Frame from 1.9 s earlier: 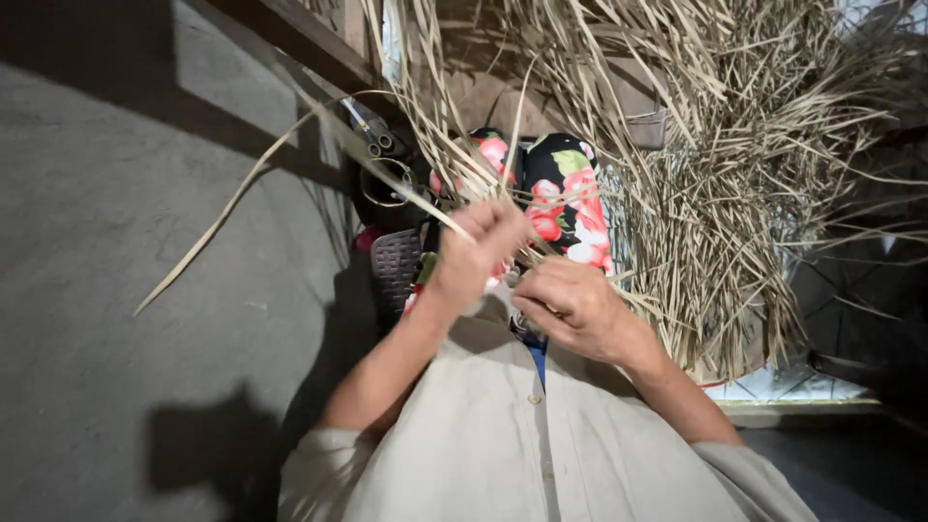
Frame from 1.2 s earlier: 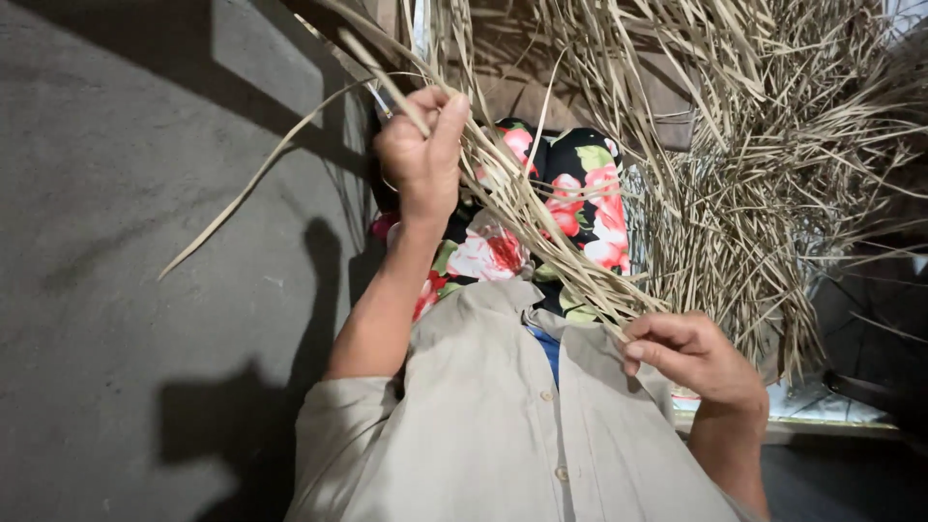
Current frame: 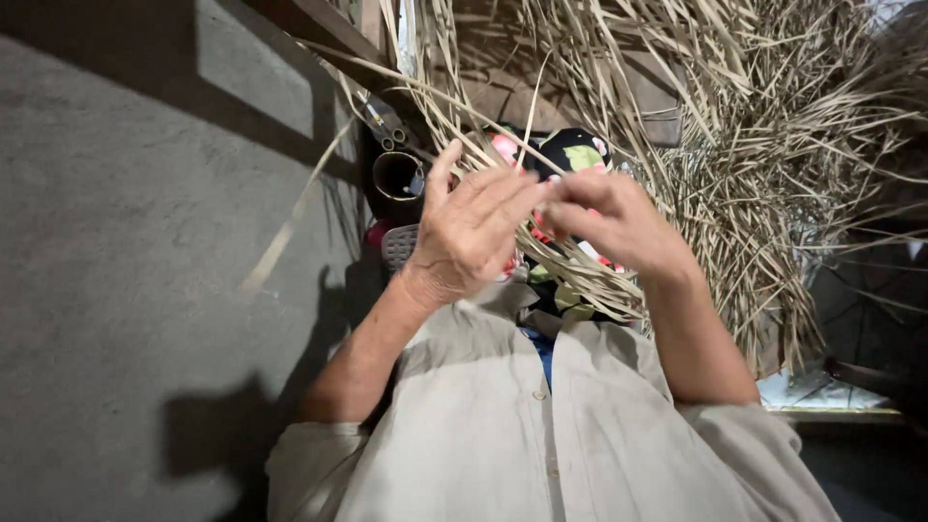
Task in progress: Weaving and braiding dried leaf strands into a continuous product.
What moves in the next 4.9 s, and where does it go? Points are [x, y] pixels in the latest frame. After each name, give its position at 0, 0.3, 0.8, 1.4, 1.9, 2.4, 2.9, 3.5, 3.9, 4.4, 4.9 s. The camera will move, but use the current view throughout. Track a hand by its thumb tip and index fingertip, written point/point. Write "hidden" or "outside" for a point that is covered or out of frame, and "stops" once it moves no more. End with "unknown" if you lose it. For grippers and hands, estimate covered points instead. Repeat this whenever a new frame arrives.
braided bundle of dried leaf strands: [539, 246] [539, 246] [539, 246] [494, 191] [488, 208] [487, 207] [491, 211] [498, 207] [487, 205] [484, 216] [485, 219]
long dried leaf strand: [508, 136] [487, 134] [531, 152] [559, 156] [577, 181] [575, 169] [578, 163] hidden hidden hidden hidden
left hand: [506, 211]/[538, 182] [486, 174]/[492, 166] [479, 201]/[470, 207] [474, 197]/[471, 196] [471, 202]/[468, 200] [465, 199]/[468, 194] [473, 198]/[471, 201] [477, 197]/[480, 205] [471, 208]/[472, 209] [465, 209]/[466, 215] [474, 211]/[465, 215]
right hand: [550, 213]/[554, 233] [506, 184]/[501, 180] [582, 118]/[587, 123] [507, 227]/[509, 212] [479, 193]/[475, 185] [472, 190]/[466, 184] [477, 186]/[467, 181] [505, 201]/[496, 189] [494, 228]/[497, 228] [479, 205]/[468, 206] [478, 212]/[475, 206]

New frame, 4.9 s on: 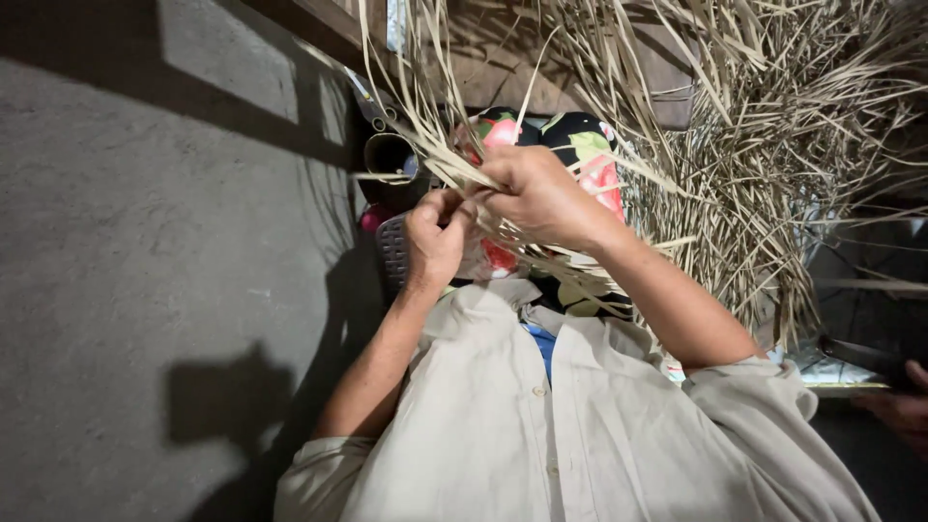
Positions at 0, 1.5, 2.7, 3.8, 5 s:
left hand: [473, 205]/[464, 209] [462, 203]/[458, 216] [483, 207]/[474, 218] [478, 208]/[473, 217] [494, 204]/[489, 204]
right hand: [479, 208]/[476, 202] [501, 226]/[506, 221] [487, 196]/[493, 187] [485, 242]/[494, 225] [494, 216]/[487, 214]

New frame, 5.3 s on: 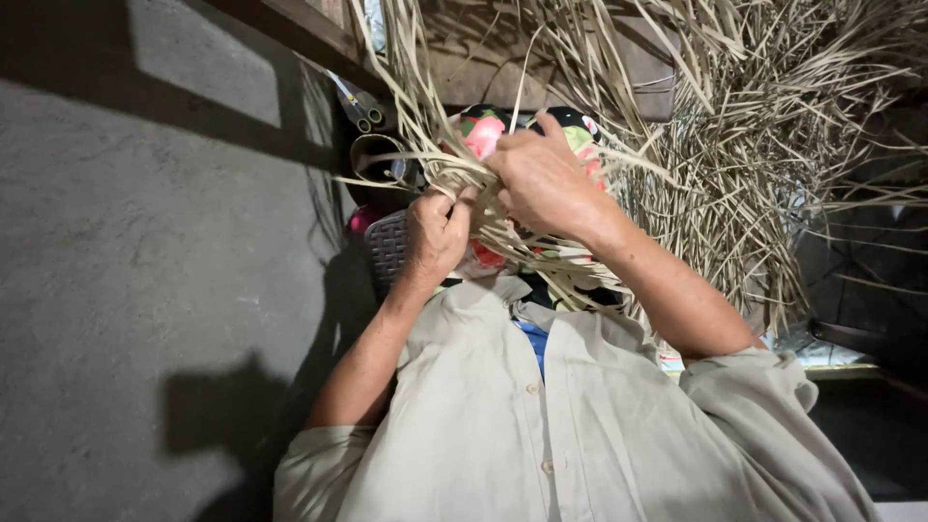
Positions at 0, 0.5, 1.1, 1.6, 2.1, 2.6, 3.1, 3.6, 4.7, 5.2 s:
braided bundle of dried leaf strands: [487, 215] [485, 213] [484, 203] [485, 215] [482, 217] [493, 225] [509, 226] [496, 219] stops
left hand: [467, 195]/[464, 211] [464, 200]/[461, 215] [479, 208]/[479, 208] [439, 183]/[448, 188] [309, 127]/[334, 163] [476, 191]/[451, 208] [480, 194]/[450, 219] [427, 195]/[435, 221] [425, 193]/[435, 205] [425, 182]/[440, 200]
right hand: [503, 196]/[497, 183] [503, 240]/[514, 234] [498, 215]/[498, 209] [527, 255]/[527, 245] [523, 261]/[522, 262] [550, 256]/[572, 265] [633, 195]/[632, 187] [611, 171]/[609, 169] [698, 128]/[680, 118] [680, 138]/[679, 126]

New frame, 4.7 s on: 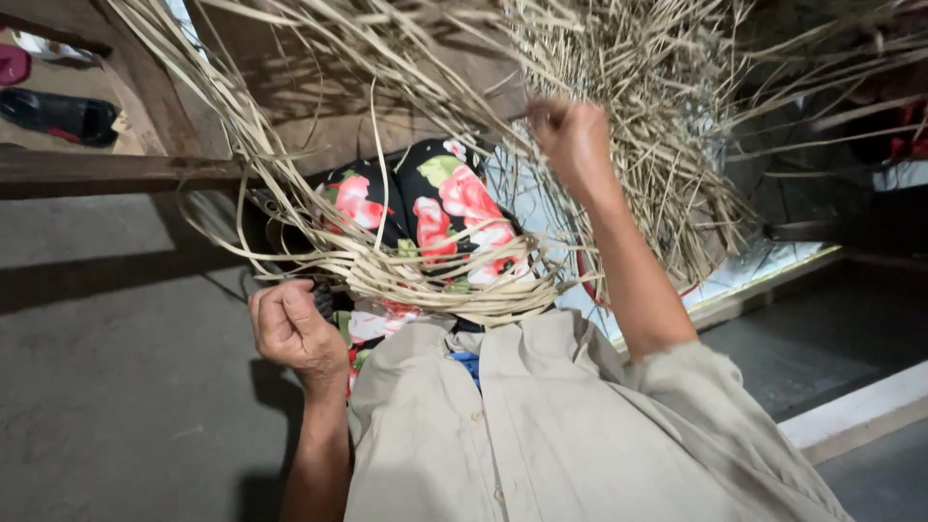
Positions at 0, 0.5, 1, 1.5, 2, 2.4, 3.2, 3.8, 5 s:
long dried leaf strand: hidden hidden [496, 89] [477, 111] [383, 172] [350, 262] [337, 326] [385, 315] [391, 200]
left hand: [284, 289]/[308, 290] [282, 278]/[311, 284] [269, 284]/[302, 287] [266, 286]/[304, 289] [387, 285]/[351, 266] [210, 292]/[227, 291] [194, 229]/[211, 249] [194, 217]/[198, 230] [336, 291]/[342, 307]
right hand: [541, 122]/[522, 118] [545, 126]/[539, 116] [510, 139]/[517, 142] [483, 148]/[486, 123] [401, 249]/[392, 245] [439, 255]/[435, 252] [508, 407]/[506, 401] [618, 389]/[607, 399] [459, 110]/[455, 110]

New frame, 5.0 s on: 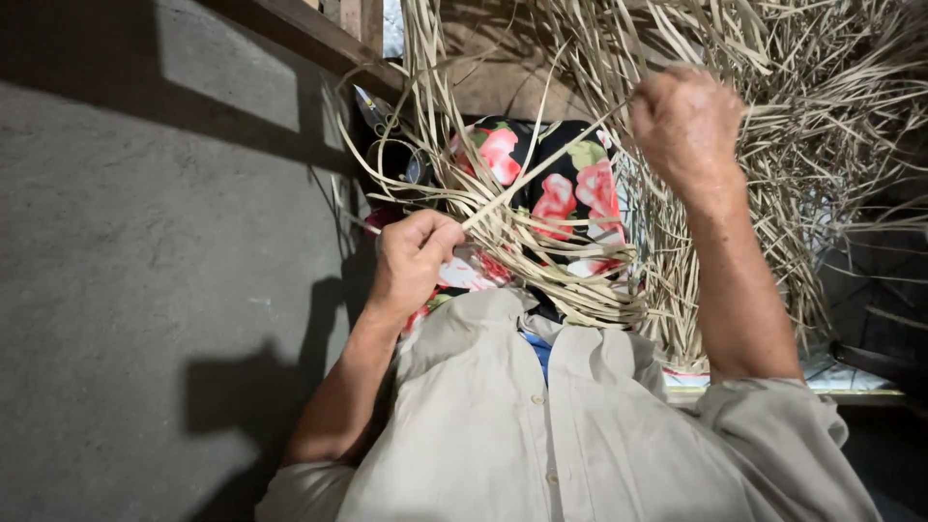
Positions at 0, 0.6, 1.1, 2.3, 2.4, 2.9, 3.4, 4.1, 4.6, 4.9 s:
braided bundle of dried leaf strands: [496, 229] [485, 223] [480, 241] [482, 238] [484, 239] [472, 235] [492, 243] [482, 237] [488, 241] [484, 246]
long dried leaf strand: [544, 164] [560, 124] [563, 117] [572, 110] [572, 113] [582, 108] [587, 113] [584, 124] [586, 135] [586, 138]
left hand: [461, 228]/[460, 245] [463, 222]/[463, 224] [452, 230]/[450, 229] [456, 223]/[454, 226] [460, 226]/[459, 234] [460, 228]/[463, 233] [480, 230]/[480, 226] [467, 232]/[471, 235] stops
right hand: [641, 103]/[638, 101] [497, 238]/[498, 229] [456, 221]/[455, 213] [452, 207]/[449, 202] [452, 207]/[449, 203] [461, 249]/[476, 243] [499, 254]/[497, 248] [493, 251]/[499, 240] [496, 265]/[495, 260] [487, 250]/[486, 259]

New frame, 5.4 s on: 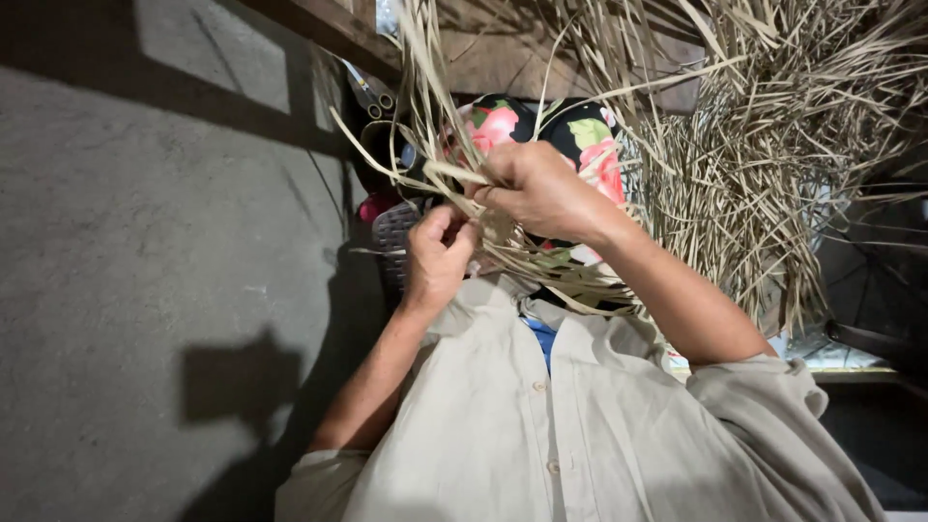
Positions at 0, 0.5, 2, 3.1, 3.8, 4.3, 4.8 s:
left hand: [475, 223]/[473, 221] [464, 217]/[468, 216] [468, 213]/[472, 221] [409, 156]/[411, 166] [484, 198]/[460, 209] [485, 194]/[460, 212] [449, 188]/[446, 205]
right hand: [477, 208]/[478, 197] [472, 260]/[477, 241] [516, 256]/[516, 247] [539, 264]/[542, 266] [565, 257]/[585, 262] [665, 184]/[678, 170] [682, 195]/[684, 199]

